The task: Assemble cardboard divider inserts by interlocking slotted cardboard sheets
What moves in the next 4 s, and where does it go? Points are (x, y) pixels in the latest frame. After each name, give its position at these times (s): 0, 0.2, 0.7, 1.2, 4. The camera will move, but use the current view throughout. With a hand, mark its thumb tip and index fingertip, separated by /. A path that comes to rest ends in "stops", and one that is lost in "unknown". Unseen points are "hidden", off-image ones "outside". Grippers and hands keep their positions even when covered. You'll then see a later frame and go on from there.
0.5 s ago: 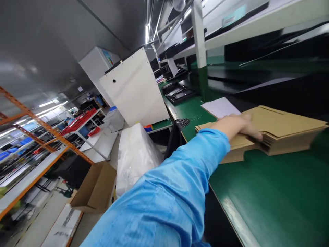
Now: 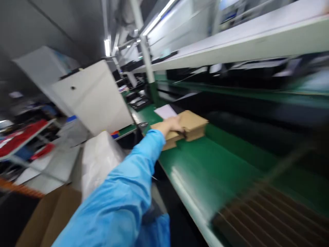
slotted cardboard divider assembly: (280, 213) (312, 229) outside hidden hidden
bunch of slotted cardboard sheets: (181, 123) (179, 119) outside hidden hidden
left hand: (176, 132)/(172, 123) (189, 132)/(191, 112) (288, 241)/outside unknown

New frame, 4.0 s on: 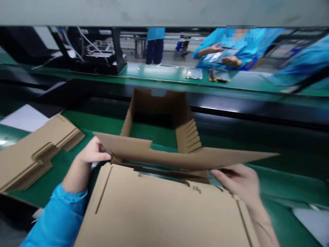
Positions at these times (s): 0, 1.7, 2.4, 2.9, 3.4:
notched cardboard sheet: (172, 156) (168, 167) (163, 167) stops
notched cardboard sheet: hidden hidden hidden (175, 188) (178, 147)
left hand: (114, 159)/(114, 152) (120, 155)/(114, 153) (104, 170)/(119, 151) (114, 143)/(118, 142) (118, 143)/(116, 143)

